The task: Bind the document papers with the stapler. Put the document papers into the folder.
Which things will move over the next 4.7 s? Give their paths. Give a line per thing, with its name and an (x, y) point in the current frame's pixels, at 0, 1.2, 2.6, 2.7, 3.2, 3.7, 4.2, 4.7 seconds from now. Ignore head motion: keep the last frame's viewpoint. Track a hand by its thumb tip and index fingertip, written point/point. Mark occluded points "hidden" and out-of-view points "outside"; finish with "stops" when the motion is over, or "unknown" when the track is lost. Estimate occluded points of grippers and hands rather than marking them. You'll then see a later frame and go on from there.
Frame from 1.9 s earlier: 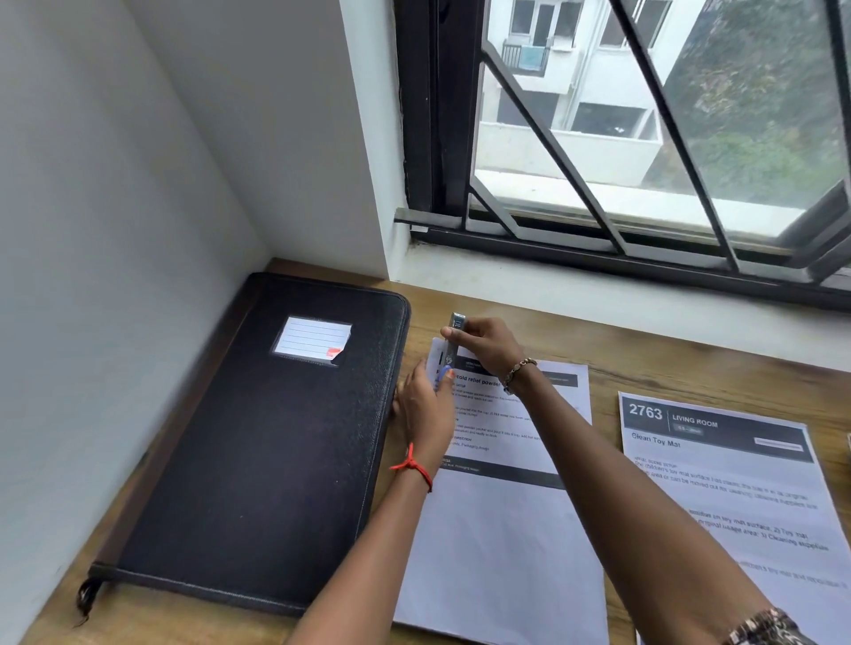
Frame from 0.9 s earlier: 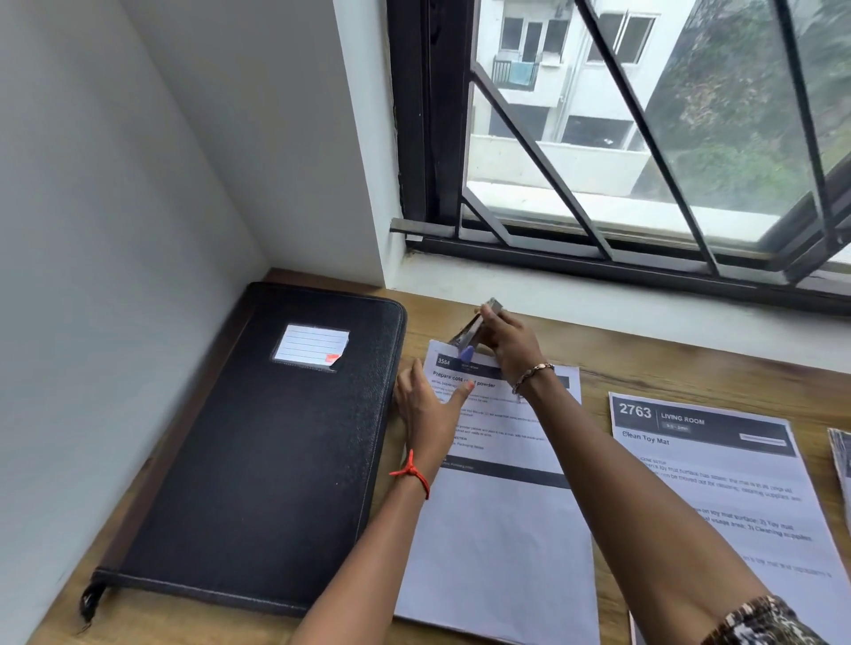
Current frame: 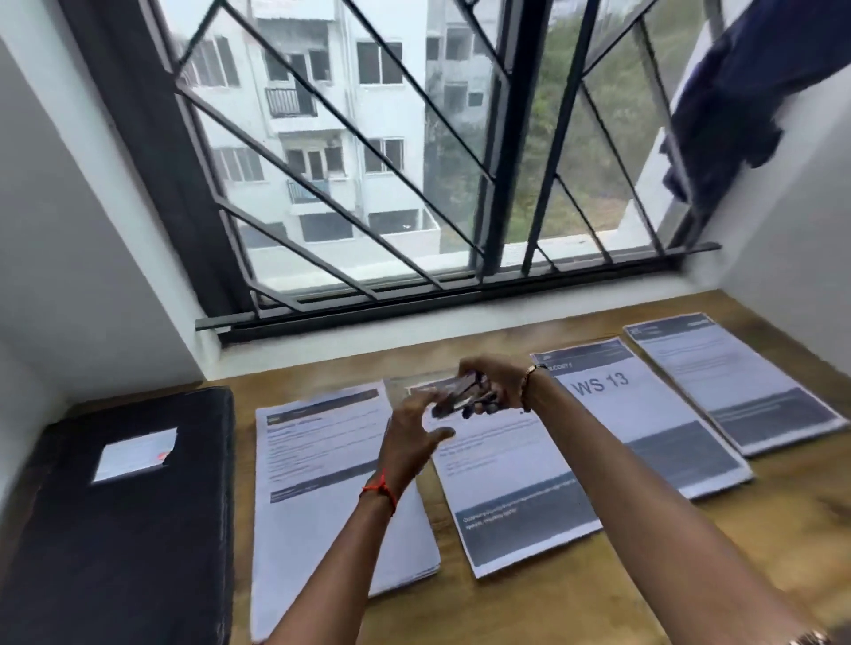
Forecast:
small metal stapler with blue tip: (459, 395) (831, 378) (833, 385) stops
paper set headed 2763: (505, 472) (505, 472) (505, 472) (505, 472) (505, 472) (505, 472) (456, 462) (442, 448)
paper set headed 85: (729, 379) (729, 379) (689, 360) (665, 365) (620, 417) (618, 408) stops
left hand: (454, 428)/(447, 392) (751, 385)/(745, 390) (662, 356)/(665, 339) (635, 362)/(639, 344) (570, 429)/(550, 410) (523, 402)/(517, 382) (432, 468)/(408, 461) (379, 435)/(384, 426)
right hand: (457, 377)/(460, 396) (826, 395)/(826, 393) (725, 338)/(710, 335) (697, 341)/(682, 338) (658, 392)/(650, 394) (592, 377)/(581, 370) (507, 416)/(508, 413) (496, 398)/(496, 403)

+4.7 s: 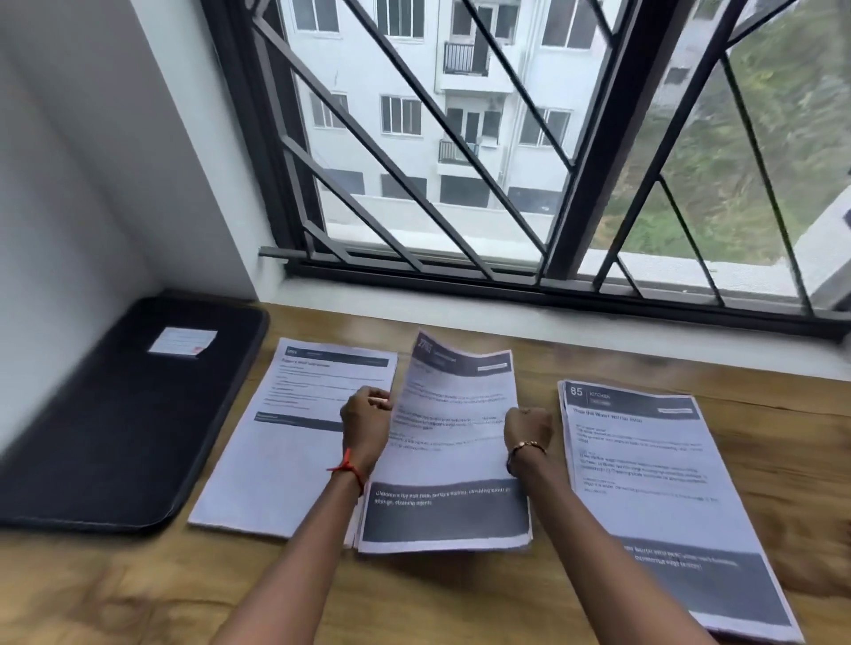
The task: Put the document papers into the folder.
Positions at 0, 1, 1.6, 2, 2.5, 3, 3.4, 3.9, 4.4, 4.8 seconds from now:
paper set with two thin dark bands: (293, 432) (293, 432) (477, 544) (624, 583) hidden hidden hidden hidden hidden hidden
paper set headed 2763: (449, 443) (335, 436) (485, 432) (632, 465) (640, 487) (573, 472) (502, 447) (508, 449) stops
left hand: (376, 404)/(387, 397) (291, 411)/(278, 411) (433, 414)/(439, 402) (571, 446)/(584, 422) (589, 469)/(554, 437) (531, 449)/(492, 427) (462, 435)/(444, 420) (446, 452)/(439, 430) (519, 585)/(497, 482) (511, 572)/(494, 495)
right hand: (515, 420)/(511, 425) (386, 417)/(404, 412) (549, 424)/(540, 407) (705, 451)/(689, 433) (712, 483)/(724, 480) (644, 466)/(651, 470) (563, 448)/(568, 453) (557, 464)/(581, 440) (541, 451)/(569, 417) (497, 399)/(510, 370)

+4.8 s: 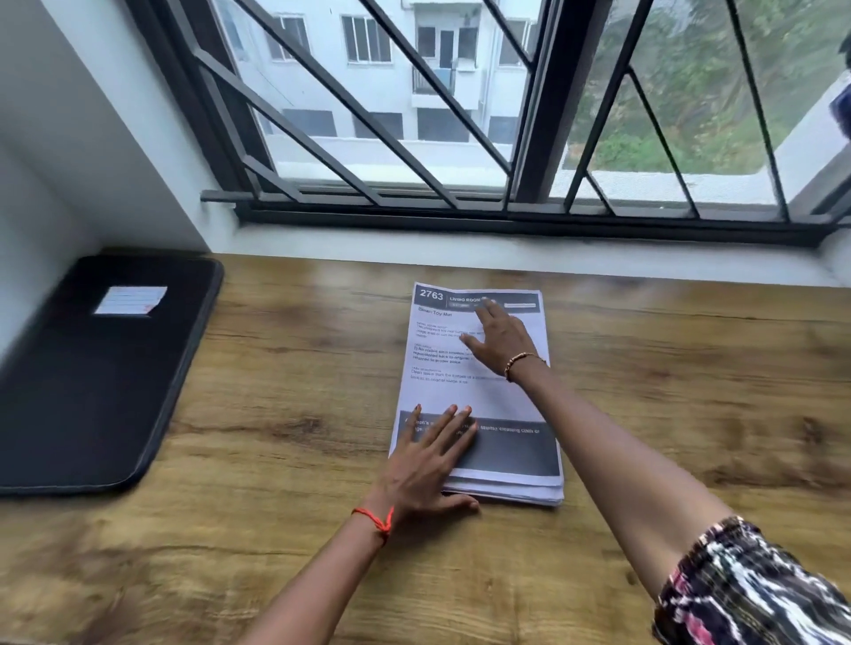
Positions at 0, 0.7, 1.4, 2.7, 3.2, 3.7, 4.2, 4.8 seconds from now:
paper set headed 2763: (479, 383) (484, 388) (489, 387) (563, 404) (691, 414) (741, 429) (731, 420) (739, 427)
left hand: (479, 496)/(463, 426) (480, 500)/(466, 439) (493, 419)/(472, 377) (481, 387)/(481, 365) (612, 396)/(600, 366) (664, 409)/(636, 375) (645, 419)/(595, 380) (350, 385)/(347, 355)
right hand: (464, 333)/(478, 303) (458, 303)/(465, 304) (498, 321)/(515, 292) (631, 374)/(630, 375) (732, 387)/(747, 388) (777, 401)/(815, 385) (724, 397)/(754, 370) (428, 341)/(452, 321)

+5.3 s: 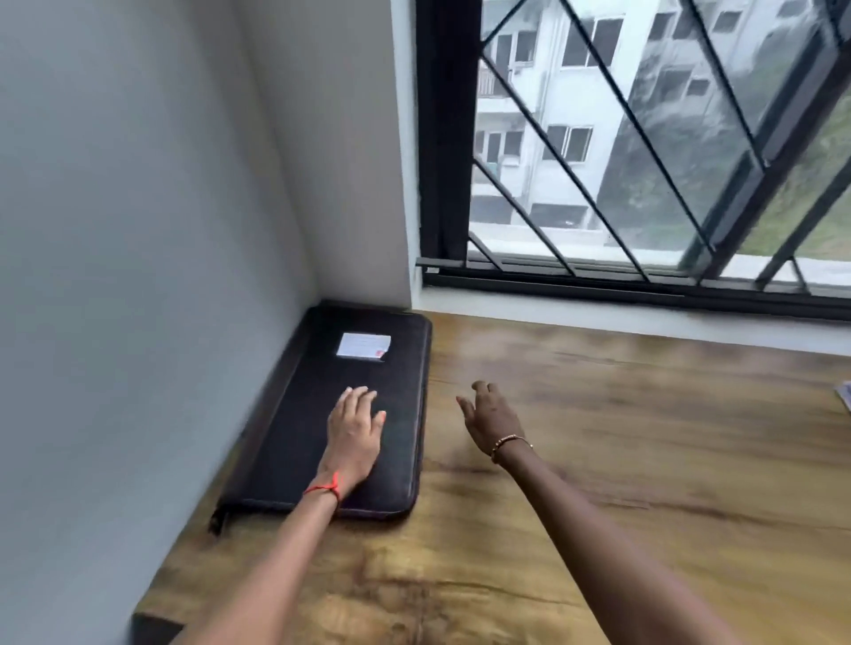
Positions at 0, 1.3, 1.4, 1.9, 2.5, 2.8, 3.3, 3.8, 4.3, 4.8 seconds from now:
black zippered folder with white label: (339, 406) (424, 410) (455, 415) (635, 441) (704, 469) (703, 469) (695, 462) stops
left hand: (381, 411)/(372, 395) (376, 404)/(351, 425) (402, 408)/(376, 425) (582, 430)/(534, 434) (669, 472)/(619, 482) (675, 483)/(631, 485) (715, 511)/(666, 474) (710, 514)/(664, 471) (710, 513)/(665, 467) (707, 484)/(665, 454)
right hand: (459, 396)/(472, 390) (478, 397)/(499, 419) (508, 408)/(530, 430) (714, 449)/(736, 474) (793, 466)/(819, 486) (793, 477)/(820, 488) (754, 477)/(754, 443) (758, 474)/(742, 473) (746, 484)/(747, 464) (746, 468)/(752, 476)

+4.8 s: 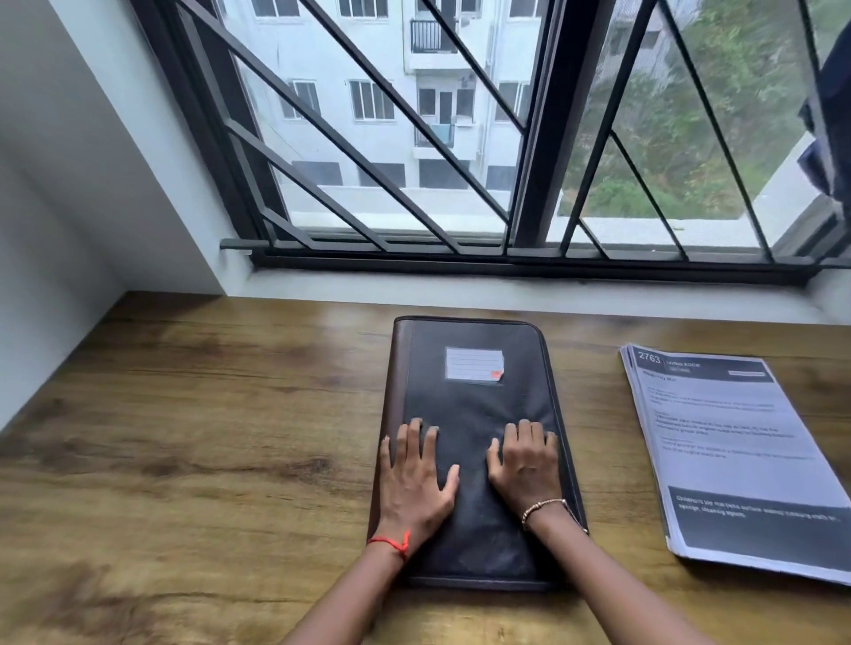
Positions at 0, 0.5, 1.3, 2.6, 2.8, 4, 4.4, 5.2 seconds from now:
black zippered folder with white label: (475, 443) (475, 443) (475, 443) (479, 442) (479, 442) (485, 466) (479, 456) (480, 449)
left hand: (453, 470)/(431, 441) (436, 371)/(416, 362) (441, 374)/(415, 347) (439, 365)/(412, 339) (440, 365)/(412, 338) (457, 425)/(442, 403) (458, 482)/(441, 447) (456, 565)/(442, 494)
right hand: (496, 449)/(508, 455) (448, 315)/(447, 320) (407, 327)/(401, 332) (521, 335)/(510, 340) (530, 337)/(524, 336) (568, 440)/(561, 426) (578, 484)/(567, 470) (591, 578)/(584, 572)

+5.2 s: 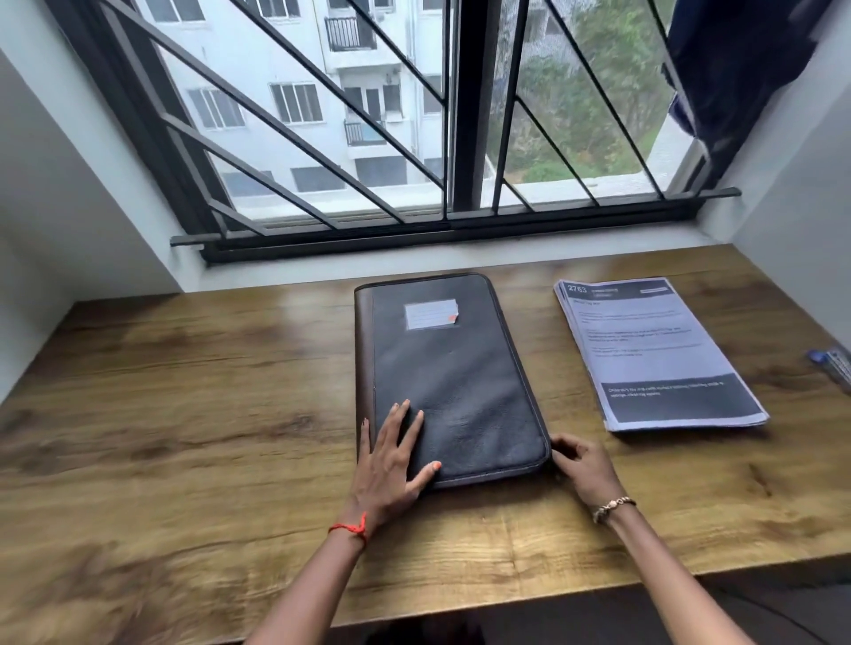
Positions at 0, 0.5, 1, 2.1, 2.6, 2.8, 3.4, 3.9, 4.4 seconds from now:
black zippered folder with white label: (445, 376) (438, 381) (436, 381) (435, 382) (439, 379) (429, 370) (307, 395) (340, 395) (357, 396)
left hand: (437, 462)/(418, 415) (414, 462)/(414, 411) (393, 470)/(407, 425) (396, 510)/(397, 448) (381, 500)/(375, 440) (371, 499)/(351, 444) (356, 513)/(343, 479) unknown
right hand: (547, 454)/(540, 447) (521, 476)/(528, 471) (456, 488)/(457, 484) (479, 468)/(468, 483) (532, 421)/(535, 440) (519, 389)/(531, 410) (280, 414)/(266, 356) unknown

